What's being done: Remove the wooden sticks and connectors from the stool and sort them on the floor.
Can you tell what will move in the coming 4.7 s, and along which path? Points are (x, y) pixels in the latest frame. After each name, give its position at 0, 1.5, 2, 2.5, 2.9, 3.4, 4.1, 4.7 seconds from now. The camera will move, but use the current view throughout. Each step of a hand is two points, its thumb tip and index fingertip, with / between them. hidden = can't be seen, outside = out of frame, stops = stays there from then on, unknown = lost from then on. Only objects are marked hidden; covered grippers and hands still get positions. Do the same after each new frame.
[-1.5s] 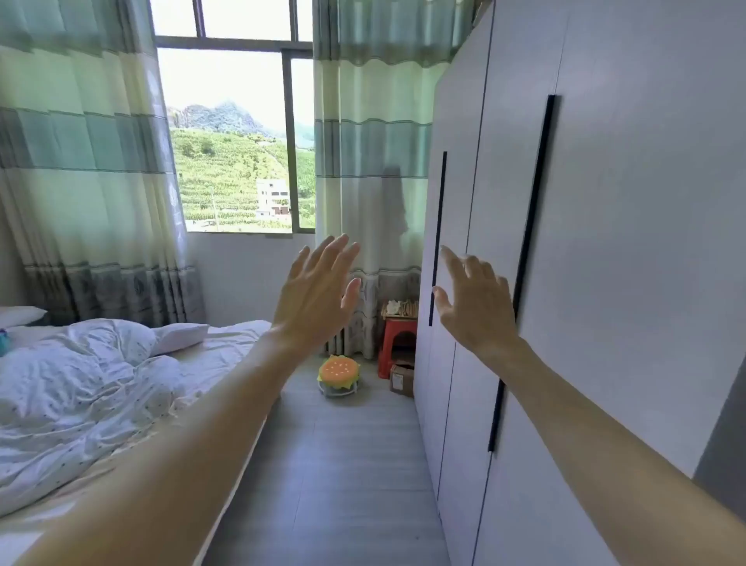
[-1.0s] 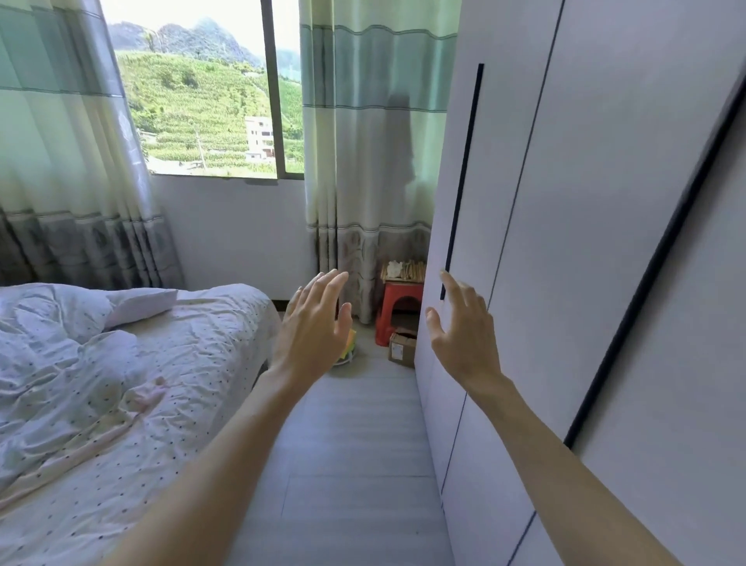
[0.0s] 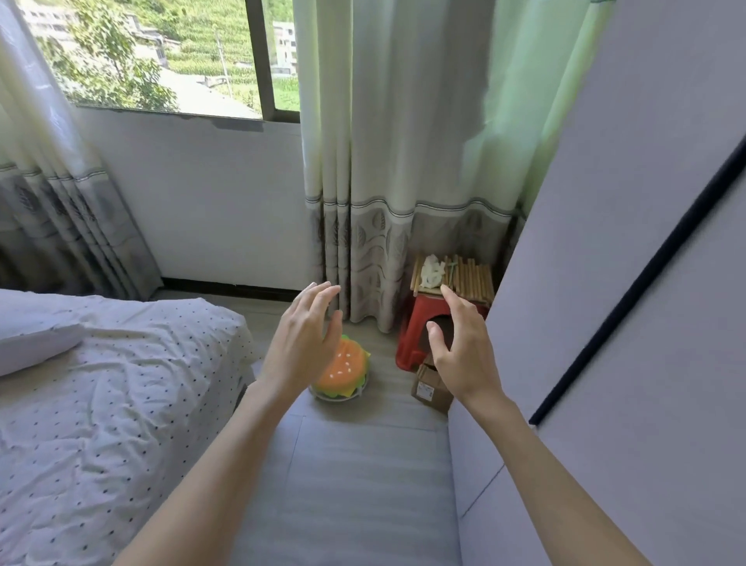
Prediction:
stack of slatted wooden panels: (452, 282) (452, 282) (450, 280) (448, 282) (443, 277) (433, 264) (410, 285) (393, 380)
bundle of wooden sticks: (469, 279) (469, 279) (465, 275) (463, 277) (458, 273) (450, 263) (418, 290) (384, 390)
small teal mallet: hidden (453, 242) (451, 274) (449, 277) (445, 272) (437, 258) (416, 279) (401, 379)
white plastic connector: hidden hidden (427, 274) (424, 275) (419, 265) (406, 239) (376, 251) (389, 314)
white plastic connector: hidden hidden (430, 264) (430, 264) (429, 258) (433, 241) (434, 257) (457, 375)
left hand: (334, 311)/(334, 284) (436, 240)/(436, 239) (421, 262)/(423, 267) (418, 261)/(422, 267) (413, 255)/(418, 260) (412, 234)/(417, 238) (408, 240)/(405, 249) (437, 335)/(428, 346)
right hand: (430, 321)/(441, 282) (482, 245)/(484, 245) (493, 276)/(491, 289) (493, 278)/(482, 292) (495, 280)/(478, 286) (480, 287)/(471, 282) (436, 322)/(428, 318) (355, 437)/(361, 430)

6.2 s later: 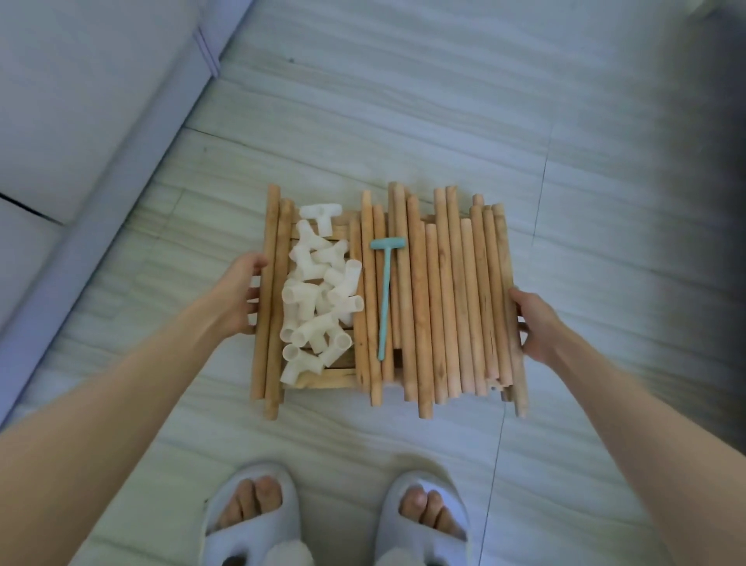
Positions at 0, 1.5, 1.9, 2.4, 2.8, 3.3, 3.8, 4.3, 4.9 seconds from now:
bundle of wooden sticks: (431, 298) (419, 282) stops
small teal mallet: (386, 284) (367, 267) stops
white plastic connector: (298, 366) (332, 462) stops
white plastic connector: hidden (352, 302) (350, 301) (263, 274) (195, 256) (218, 190) stops
white plastic connector: hidden (328, 313) (339, 321) (228, 287) (143, 242) (185, 226) stops
white plastic connector: hidden (296, 284) (296, 289) (161, 304) (114, 250) (127, 237) stops
white plastic connector: hidden hidden hidden (150, 306) (134, 271) (120, 277) stops
white plastic connector: hidden hidden hidden hidden hidden (299, 293) (326, 291) (196, 293) (144, 280)
white plastic connector: hidden hidden hidden (311, 369) (311, 369) (311, 369) (318, 368) (254, 283) (173, 255)
white plastic connector: hidden hidden hidden (320, 334) (320, 334) (320, 334) (330, 343) (273, 281) (243, 226)
left hand: (271, 268)/(282, 274) (316, 325)/(323, 292) (306, 305)/(311, 304) (153, 310)/(150, 308) (121, 280)/(118, 270) (278, 298)/(263, 257) (316, 307)/(330, 269) (217, 293)/(192, 281) (243, 264)/(229, 229)
right hand: (508, 291)/(494, 300) (338, 320)/(321, 273) (342, 298)/(314, 270) (235, 269)/(224, 259) (159, 232)/(183, 235) (308, 290)/(312, 269) (311, 384)/(310, 345) (244, 286)/(250, 270) (313, 233)/(319, 208)

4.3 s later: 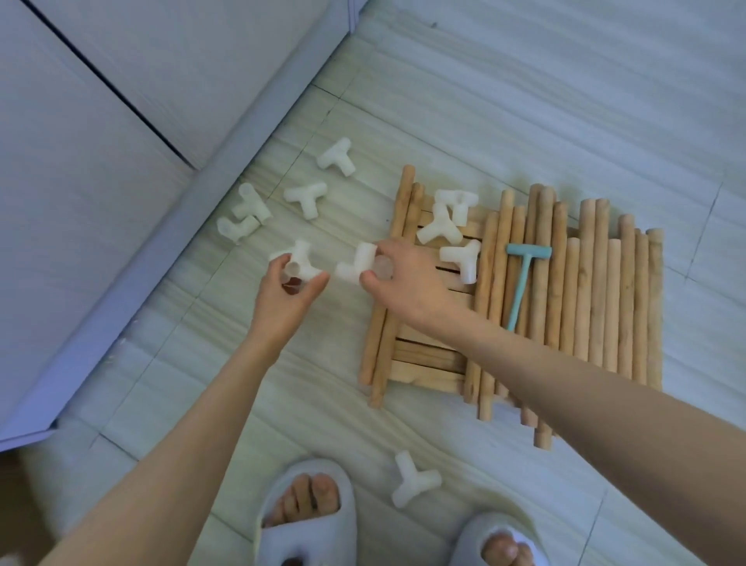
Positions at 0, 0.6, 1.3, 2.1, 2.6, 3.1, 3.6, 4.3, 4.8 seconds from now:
small teal mallet: (520, 286) (520, 286) (520, 286) (520, 286) (520, 286) (520, 286) (520, 286) (455, 284) (225, 329)
white plastic connector: (414, 480) (414, 480) (414, 480) (414, 480) (407, 488) (365, 359) (312, 312) stops
white plastic connector: (298, 263) (253, 228) stops
white plastic connector: (359, 265) (282, 211) stops
white plastic connector: (381, 267) (356, 201) stops
white plastic connector: (463, 258) (463, 258) (454, 270) (283, 152) stops
white plastic connector: (457, 203) (457, 203) (455, 202) (254, 238) (276, 274) stops
left hand: (325, 270)/(297, 250) (356, 244)/(349, 202) (441, 229)/(461, 204) (269, 243)/(242, 196) (363, 395)/(373, 344) (290, 375)/(299, 335) (349, 332)/(362, 314) (454, 262)/(438, 271) (221, 296)/(233, 303)
right hand: (361, 270)/(365, 252) (440, 225)/(450, 198) (459, 272)/(459, 241) (319, 274)/(322, 258) (417, 484)/(392, 449) (351, 367)/(362, 328) (442, 321)/(439, 312) (454, 349)/(462, 298) (389, 333)/(392, 288)

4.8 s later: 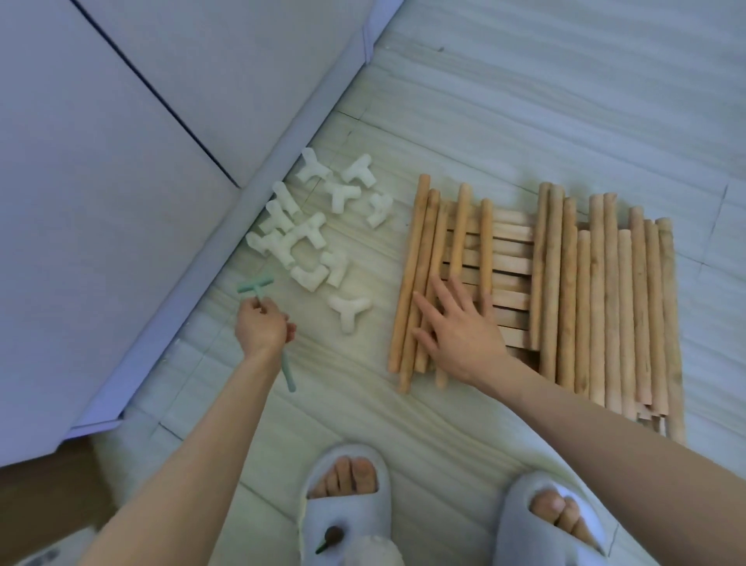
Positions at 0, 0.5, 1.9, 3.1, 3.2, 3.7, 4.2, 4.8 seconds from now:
bundle of wooden sticks: (559, 294) (559, 294) (542, 298) (524, 296) (514, 291) (514, 291) (456, 250) (278, 265)
small teal mallet: (268, 324) (284, 279) (295, 244) stops
left hand: (262, 298)/(272, 304) (304, 279)/(279, 280) (430, 273)/(417, 249) (499, 261)/(459, 258) (516, 257)/(478, 258) (532, 274)/(516, 269) (471, 274)/(464, 246) (287, 310)/(282, 297)
right hand: (413, 324)/(413, 285) (420, 322)/(416, 284) (557, 297)/(572, 262) (590, 285)/(624, 297) (560, 282)/(595, 289) (533, 294)/(534, 284) (466, 285)/(463, 256) (297, 320)/(301, 269)

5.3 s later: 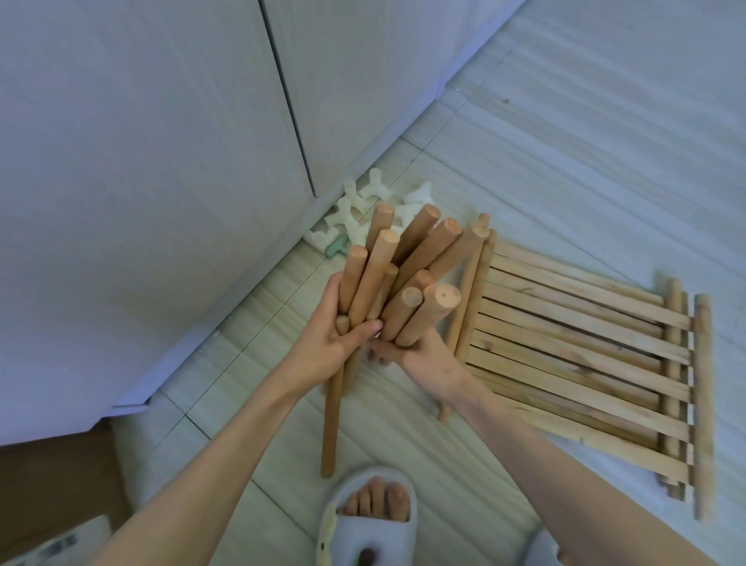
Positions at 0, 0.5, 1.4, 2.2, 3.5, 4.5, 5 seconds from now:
bundle of wooden sticks: (385, 298) (375, 315) (382, 245) (396, 292) (309, 363) stops
left hand: (379, 322)/(370, 272) (384, 260)/(374, 255) (377, 246)/(349, 212) (381, 291)/(361, 260) (310, 329)/(306, 314) (272, 323)/(278, 317) (304, 323)/(284, 309)
right hand: (373, 344)/(372, 324) (371, 312)/(364, 295) (377, 297)/(389, 270) (372, 327)/(367, 307) (322, 344)/(319, 346) (345, 357)/(348, 363) (347, 358)/(350, 362)

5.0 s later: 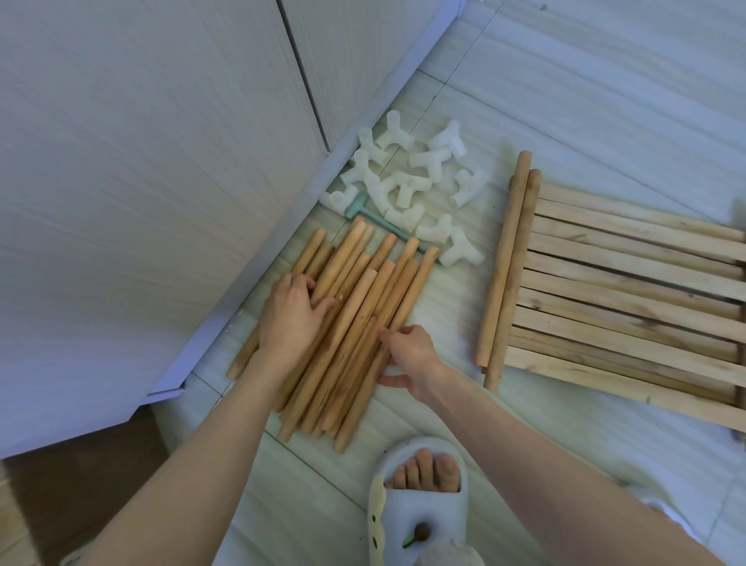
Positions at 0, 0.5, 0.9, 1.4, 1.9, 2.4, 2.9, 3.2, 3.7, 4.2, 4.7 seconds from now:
left hand: (331, 294)/(309, 281) (344, 307)/(330, 297) (349, 307)/(336, 299) (355, 308)/(336, 295) (362, 317)/(341, 295) (329, 295)/(320, 283) (401, 326)/(389, 310) (407, 332)/(389, 309) (346, 333)/(337, 308) (336, 322)/(341, 308) (372, 342)/(355, 333)
right hand: (381, 328)/(384, 331) (381, 332)/(384, 334) (385, 331)/(387, 334) (398, 335)/(400, 340) (401, 334)/(397, 334) (389, 337)/(384, 333) (423, 312)/(388, 326) (426, 323)/(399, 333) (417, 335)/(399, 337) stops

